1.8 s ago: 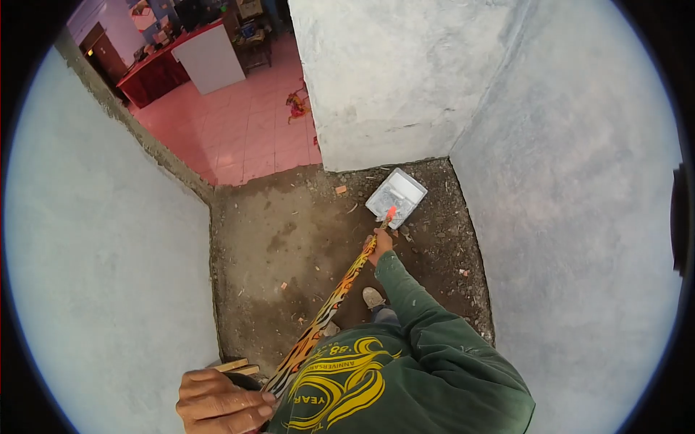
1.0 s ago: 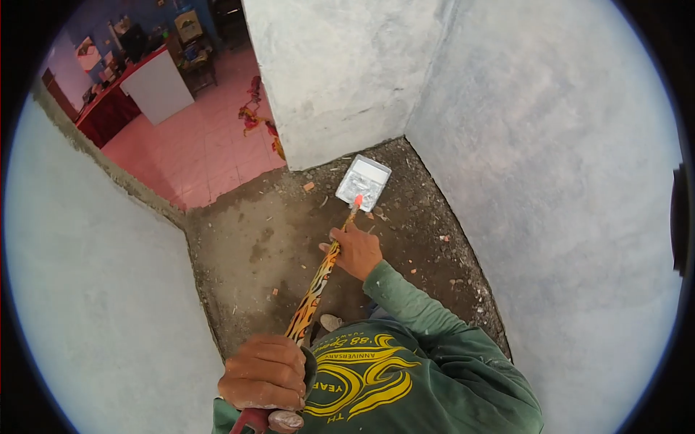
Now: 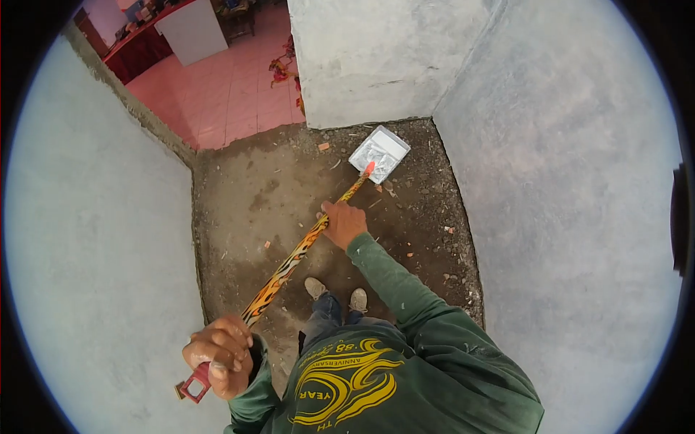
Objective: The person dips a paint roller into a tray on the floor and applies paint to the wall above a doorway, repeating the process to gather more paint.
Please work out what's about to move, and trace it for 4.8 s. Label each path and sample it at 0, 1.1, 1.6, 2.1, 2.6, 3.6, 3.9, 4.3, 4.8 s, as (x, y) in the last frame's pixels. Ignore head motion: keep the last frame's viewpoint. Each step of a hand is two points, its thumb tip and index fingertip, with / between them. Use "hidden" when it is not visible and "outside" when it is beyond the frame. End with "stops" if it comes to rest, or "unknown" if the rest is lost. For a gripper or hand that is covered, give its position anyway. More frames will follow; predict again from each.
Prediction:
paint roller on tiger-striped pole: (315, 232) (327, 235) (254, 257) (254, 237) (257, 221) (280, 211) (275, 230) (295, 221) (295, 231)
left hand: (222, 368)/(233, 368) (253, 384)/(258, 378) (143, 394)/(165, 389) (147, 337)/(162, 346) (135, 333)/(156, 341) (155, 330)/(179, 336) (149, 369)/(173, 368) (182, 350)/(200, 350) (197, 349)/(209, 347)
right hand: (320, 225)/(326, 208) (330, 222)/(333, 209) (283, 249)/(284, 229) (290, 225)/(295, 216) (302, 215)/(303, 200) (316, 207)/(319, 194) (309, 222)/(311, 214) (329, 207)/(330, 199) (328, 222)/(328, 209)

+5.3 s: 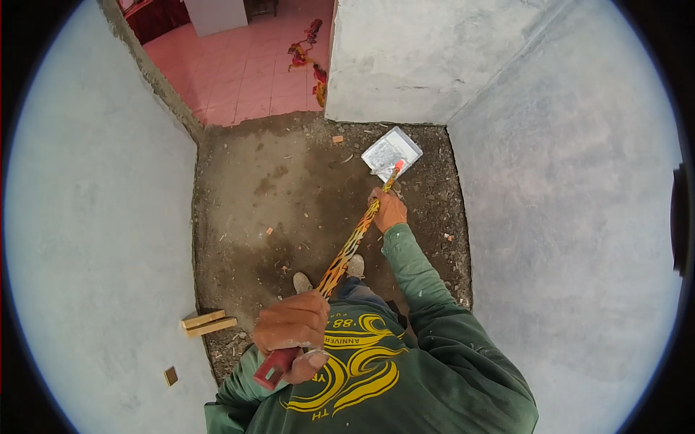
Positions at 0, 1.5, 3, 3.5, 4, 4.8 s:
paint roller on tiger-striped pole: (363, 226) (299, 205) (319, 214) (333, 209) (330, 224) (340, 223)
left hand: (330, 353)/(320, 347) (154, 305)/(180, 316) (205, 372)/(219, 364) (255, 327)/(256, 330) (238, 362)/(247, 358) (272, 346)/(270, 343)
right hand: (373, 205)/(375, 198) (327, 200)/(329, 184) (339, 201)/(343, 195) (352, 199)/(355, 189) (346, 210)/(350, 203) (357, 208)/(359, 200)

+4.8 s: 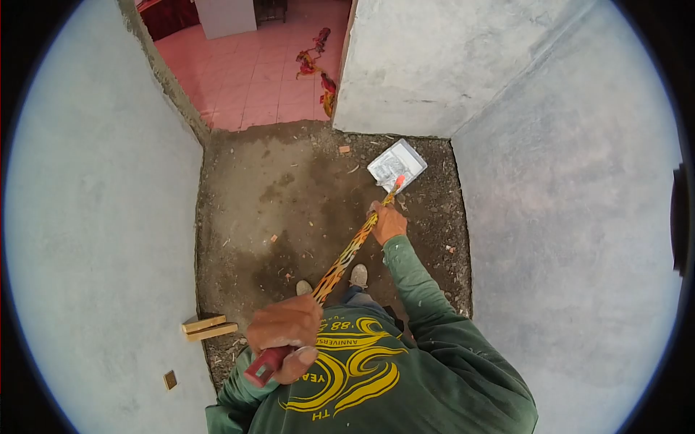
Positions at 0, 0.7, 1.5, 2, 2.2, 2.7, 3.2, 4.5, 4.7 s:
paint roller on tiger-striped pole: (362, 234) (339, 246) (346, 250) (340, 250) (333, 250) (313, 242) (294, 224) (295, 223) (301, 225)
left hand: (314, 353)/(307, 351) (273, 370)/(268, 366) (274, 397)/(277, 389) (266, 405)/(270, 394) (265, 406)/(267, 396) (200, 373)/(216, 371) (165, 289)/(184, 304) (167, 322)/(185, 330) (184, 324)/(196, 331)
right hand: (370, 219)/(373, 211) (354, 232)/(358, 223) (360, 234)/(364, 226) (355, 234)/(358, 222) (347, 231)/(350, 222) (341, 230)/(342, 213) (329, 218)/(330, 200) (332, 218)/(333, 199) (331, 224)/(335, 205)

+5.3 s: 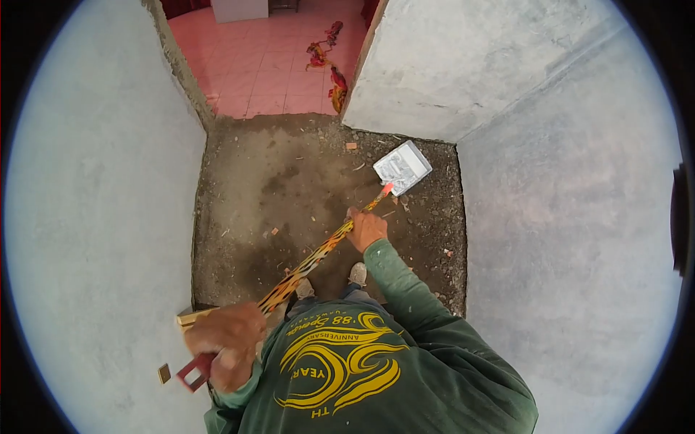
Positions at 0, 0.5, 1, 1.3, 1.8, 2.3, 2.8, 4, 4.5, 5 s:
paint roller on tiger-striped pole: (335, 239) (340, 244) (345, 246) (357, 236) (354, 249) (355, 248) (358, 239) (320, 273) (388, 229) (487, 158)
left hand: (237, 360)/(244, 361) (263, 372)/(257, 365) (262, 391)/(259, 387) (303, 347)/(293, 344) (284, 391)/(281, 381) (284, 403)/(285, 389) (279, 372)/(282, 366) (124, 420)/(138, 418) unknown
right hand: (349, 233)/(353, 211) (353, 233)/(356, 214) (356, 233)/(360, 218) (367, 222)/(369, 210) (360, 236)/(365, 222) (362, 234)/(366, 221) (369, 222)/(373, 212) (346, 242)/(358, 233) unknown

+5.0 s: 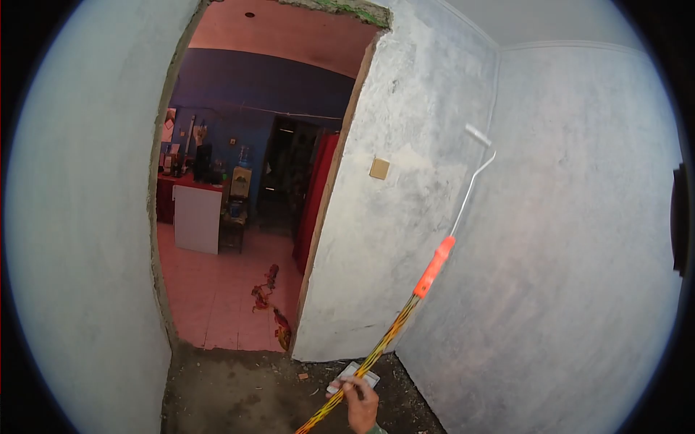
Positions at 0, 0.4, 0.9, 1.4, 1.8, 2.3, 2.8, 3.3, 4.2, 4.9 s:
paint roller on tiger-striped pole: (380, 339) (406, 295) (416, 262) (423, 259) (492, 260) (489, 258) (466, 243) (499, 260) (495, 242) (488, 237)

